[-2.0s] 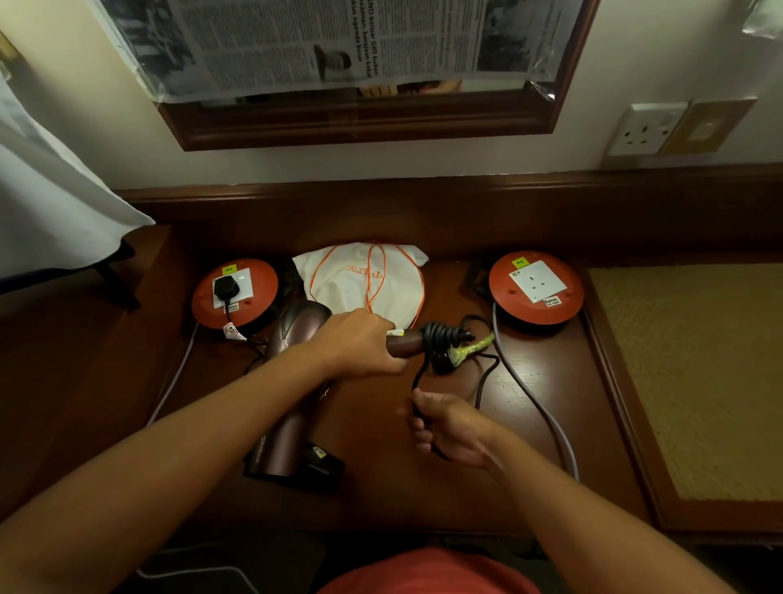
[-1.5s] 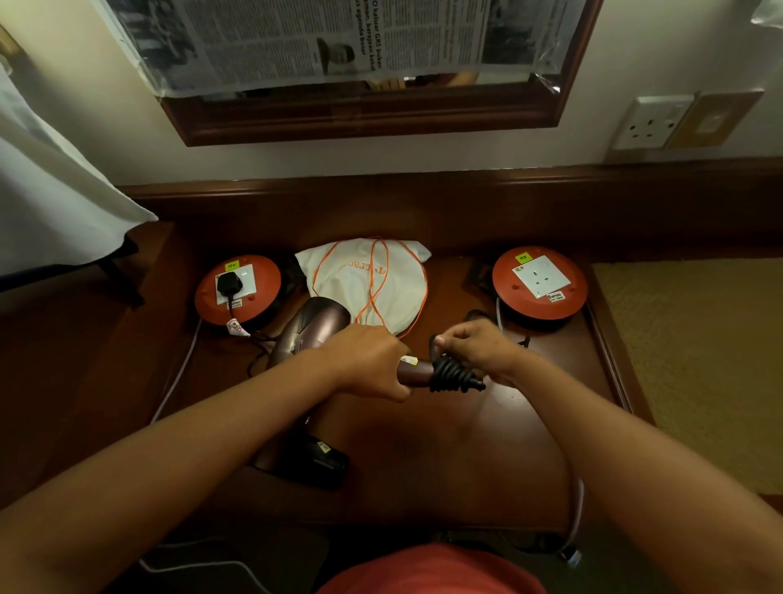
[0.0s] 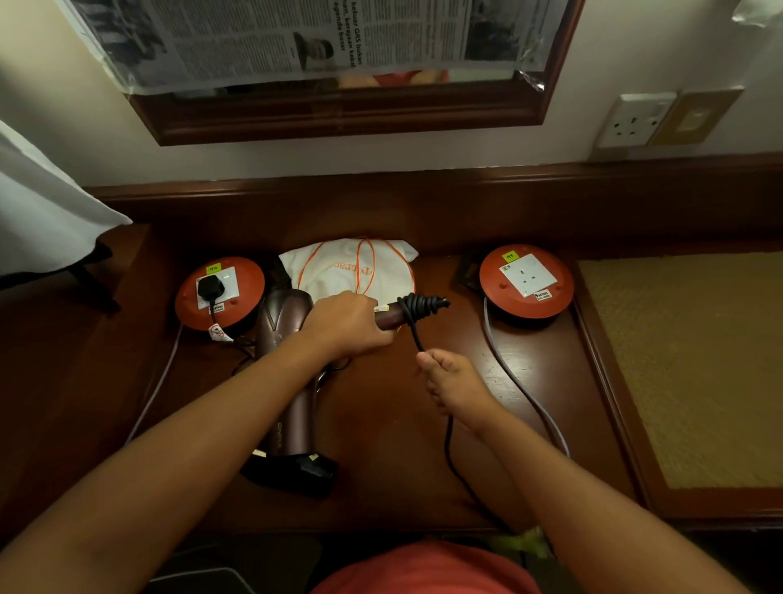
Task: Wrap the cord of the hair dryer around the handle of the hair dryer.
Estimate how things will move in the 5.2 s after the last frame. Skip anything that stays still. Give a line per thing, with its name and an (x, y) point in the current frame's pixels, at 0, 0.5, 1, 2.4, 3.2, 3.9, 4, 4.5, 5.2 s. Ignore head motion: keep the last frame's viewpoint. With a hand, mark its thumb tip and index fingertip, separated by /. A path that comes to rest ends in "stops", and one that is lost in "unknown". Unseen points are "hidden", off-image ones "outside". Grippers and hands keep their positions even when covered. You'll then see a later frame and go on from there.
bronze hair dryer with cord: (286, 337) (290, 326) (293, 339) (324, 357) (191, 452) (244, 354) (255, 346) (286, 340) (295, 357)
left hand: (394, 326)/(369, 323) (389, 300)/(365, 297) (393, 305)/(367, 300) (438, 312)/(384, 325) (333, 413)/(275, 409) (361, 311)/(307, 317) (369, 309)/(316, 317) (398, 311)/(351, 319) (381, 338)/(363, 330)
right hand: (420, 354)/(418, 374) (425, 309)/(427, 329) (420, 306)/(422, 326) (495, 527)/(495, 539) (526, 524)/(509, 558) (463, 340)/(448, 356) (449, 363)/(439, 375) (454, 347)/(449, 353) (392, 345)/(384, 369)

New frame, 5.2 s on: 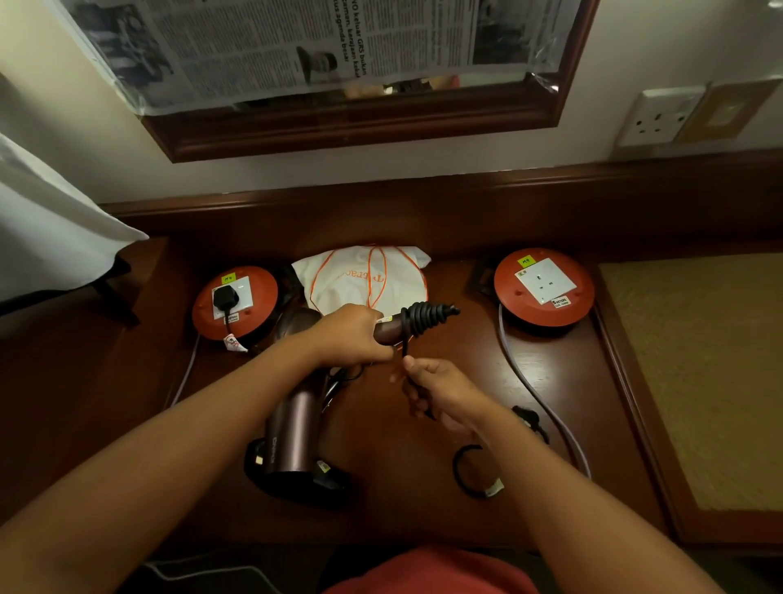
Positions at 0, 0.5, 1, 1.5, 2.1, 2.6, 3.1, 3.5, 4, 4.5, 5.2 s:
bronze hair dryer with cord: (303, 374) (291, 332) (309, 337) (312, 336) (313, 332) (296, 335) (295, 344) (302, 347) (303, 358) (306, 354) (292, 347)
left hand: (390, 352)/(372, 344) (378, 334)/(365, 324) (396, 345)/(385, 329) (399, 341)/(384, 329) (400, 333)/(387, 323) (385, 337)/(373, 325) (382, 364)/(371, 348) (389, 367)/(375, 352) (390, 365)/(380, 353) (392, 354)/(378, 342) (380, 351)/(368, 338)
right hand: (401, 361)/(392, 385) (422, 317)/(419, 326) (411, 294)/(428, 292) (435, 334)/(417, 332) (418, 354)/(412, 382) (412, 335)/(419, 356) (408, 314)/(432, 329) (407, 309)/(406, 308) (415, 367)/(405, 348) (409, 376)/(406, 400) (405, 344)/(410, 346)

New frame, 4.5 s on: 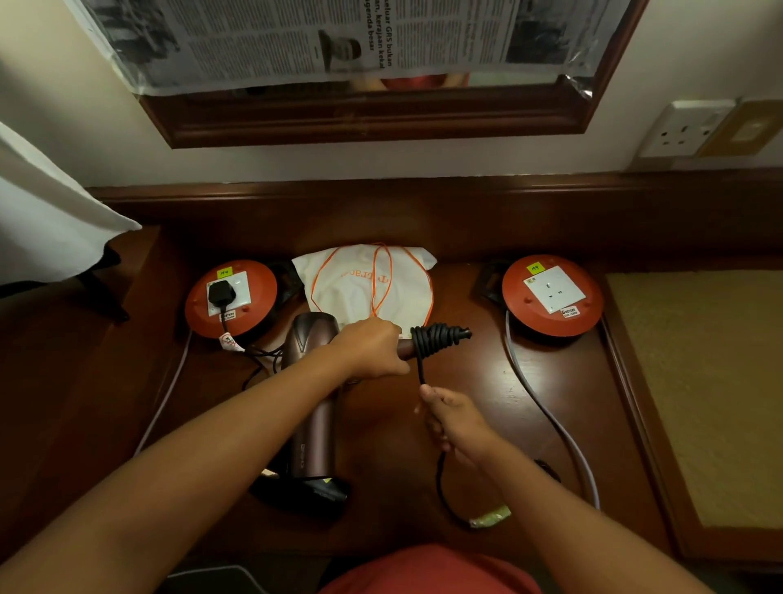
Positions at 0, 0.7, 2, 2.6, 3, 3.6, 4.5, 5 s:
bronze hair dryer with cord: (313, 361) (298, 353) (330, 351) (348, 345) (334, 344) (332, 329) (335, 323) (343, 329)
left hand: (403, 364)/(389, 350) (391, 361)/(379, 347) (419, 357)/(407, 320) (350, 352)/(314, 299) (343, 354)/(296, 304) (342, 334)/(291, 297) (324, 332)/(314, 270) (349, 336)/(315, 277)
right hand: (421, 387)/(417, 412) (416, 353)/(420, 355) (437, 373)/(433, 345) (448, 363)/(447, 329) (443, 370)/(430, 359) (418, 383)/(409, 400) (448, 320)/(448, 332) (446, 319)/(455, 329)

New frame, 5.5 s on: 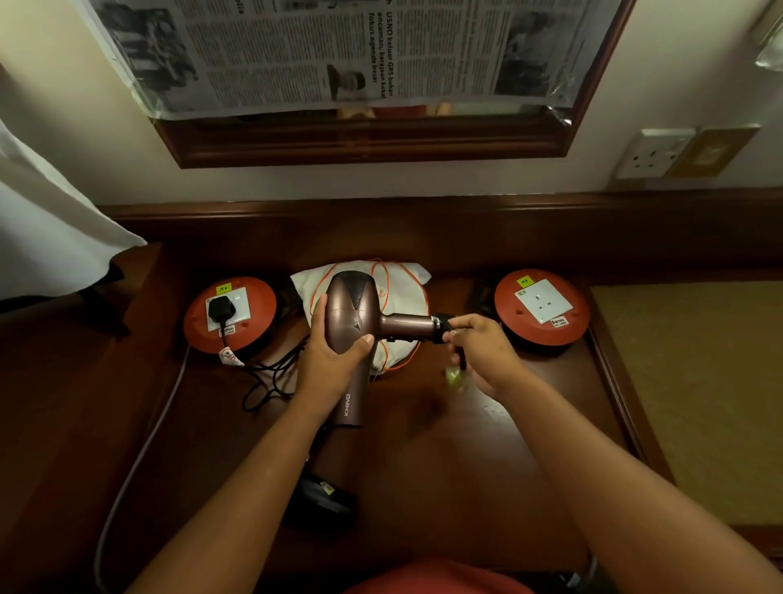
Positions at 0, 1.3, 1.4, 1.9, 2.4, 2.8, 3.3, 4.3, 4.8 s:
bronze hair dryer with cord: (360, 328) (363, 340) (365, 340) (389, 373) (406, 411) (398, 422) (398, 419) stops
left hand: (370, 336)/(322, 293) (369, 347)/(344, 306) (366, 350)/(345, 309) (393, 385)/(378, 326) (415, 426)/(391, 373) (403, 433)/(379, 389) (406, 431)/(381, 379) (390, 431)/(374, 386) (355, 415)/(345, 385)
right hand: (451, 340)/(444, 330) (453, 367)/(452, 354) (459, 369)/(459, 363) (486, 376)/(474, 380) (456, 436)/(470, 406) (452, 443)/(458, 413) (450, 444)/(453, 416) (449, 434)/(454, 412) (415, 418)/(418, 401)

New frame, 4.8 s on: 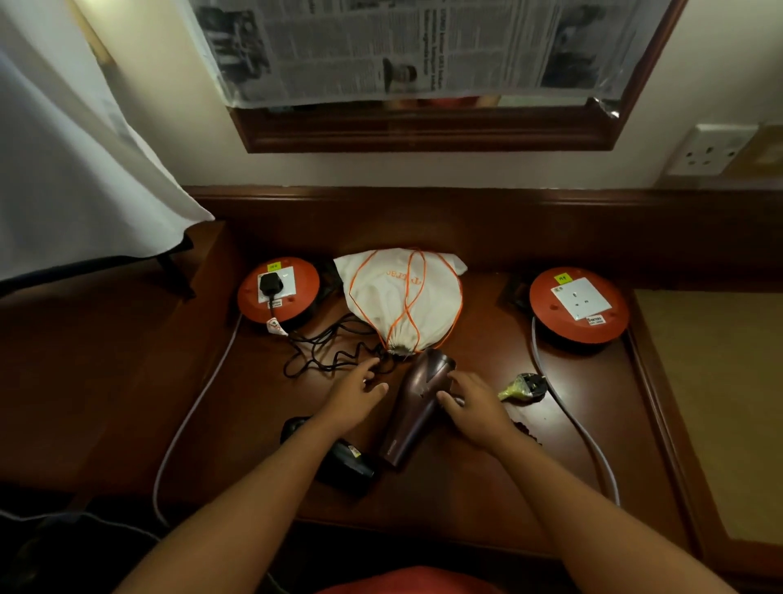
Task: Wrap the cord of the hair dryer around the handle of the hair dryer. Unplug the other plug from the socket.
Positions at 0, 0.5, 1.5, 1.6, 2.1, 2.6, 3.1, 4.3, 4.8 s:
bronze hair dryer with cord: (423, 394) (404, 407) stops
left hand: (385, 385)/(377, 359) (284, 347)/(287, 329) (269, 283)/(260, 266) (270, 284)/(263, 269) (271, 292)/(268, 281) (270, 291)/(269, 282) (272, 293)/(267, 281) (264, 311)/(261, 276) (265, 315)/(263, 278)
right hand: (441, 394)/(445, 380) (327, 341)/(339, 325) (288, 281)/(287, 269) (291, 281)/(288, 270) (294, 296)/(289, 281) (295, 297)/(288, 279) (293, 295)/(286, 273) (272, 303)/(271, 273) (273, 298)/(267, 280)

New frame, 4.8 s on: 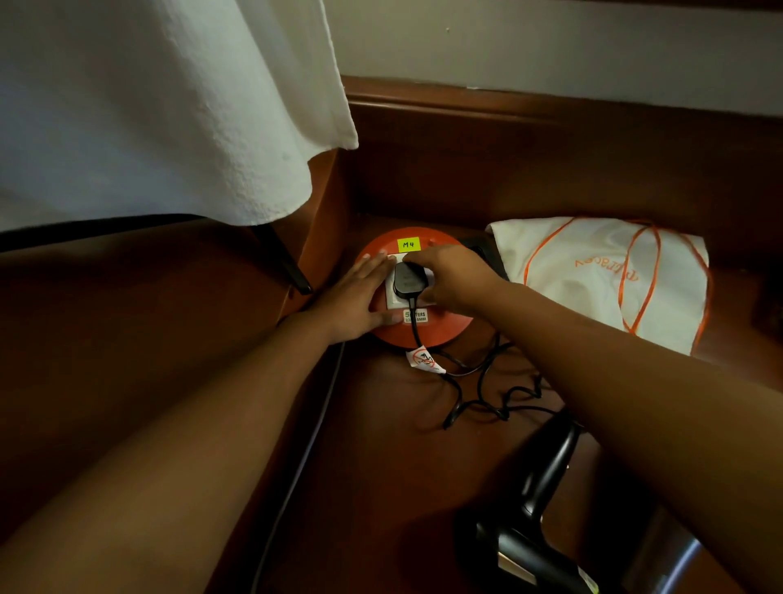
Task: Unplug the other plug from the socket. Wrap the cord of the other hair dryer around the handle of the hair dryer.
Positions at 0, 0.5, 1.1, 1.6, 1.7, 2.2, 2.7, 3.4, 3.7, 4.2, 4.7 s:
black hair dryer with cord: (529, 524) (529, 524) (529, 524) (529, 524) (529, 524) (519, 515) (460, 526) (432, 499) (414, 498) (394, 441) (478, 486)
left hand: (403, 314)/(393, 250) (401, 313)/(393, 250) (402, 313)/(392, 249) (431, 344)/(421, 309) (471, 388)/(468, 371) (594, 505)/(536, 442) (522, 572)/(515, 506) (483, 566)/(483, 502) (438, 582)/(440, 501) (428, 568)/(423, 503) (641, 593)/(576, 519)
right hand: (420, 290)/(405, 255) (418, 289)/(404, 251) (427, 285)/(419, 242) (603, 270)/(621, 243) (664, 299)/(695, 301) (739, 427)/(760, 483) (657, 449)/(683, 460) (523, 590)/outside (717, 502)/(688, 485) (773, 453)/(755, 369) outside

